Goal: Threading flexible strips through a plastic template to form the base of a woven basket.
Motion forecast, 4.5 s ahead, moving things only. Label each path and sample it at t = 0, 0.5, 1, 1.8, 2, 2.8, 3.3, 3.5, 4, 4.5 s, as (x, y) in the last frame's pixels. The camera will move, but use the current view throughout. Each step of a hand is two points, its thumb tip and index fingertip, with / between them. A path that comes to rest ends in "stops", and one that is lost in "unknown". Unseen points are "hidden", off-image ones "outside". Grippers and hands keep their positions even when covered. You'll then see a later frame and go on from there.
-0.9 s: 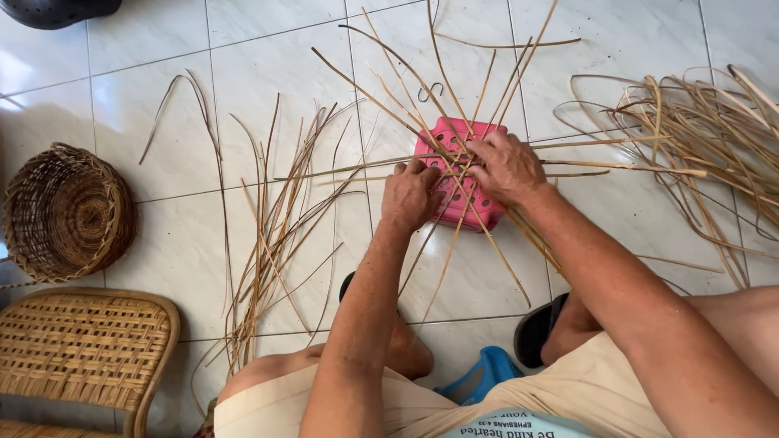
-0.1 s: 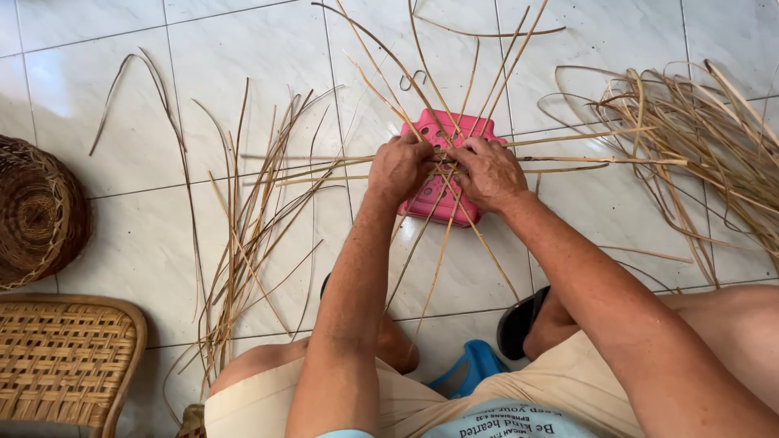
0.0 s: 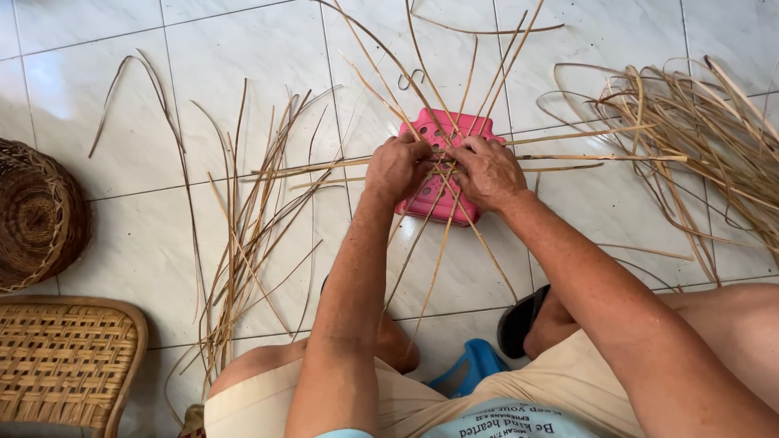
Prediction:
thin rattan strip: hidden hidden hidden (242, 266) (227, 265) (166, 286) outside outside outside outside
left hand: (431, 166)/(429, 159) (424, 162)/(424, 160) (165, 130)/(155, 119) (263, 278)/(254, 276) (240, 261)/(235, 253) (148, 287)/(152, 288) outside outside outside outside

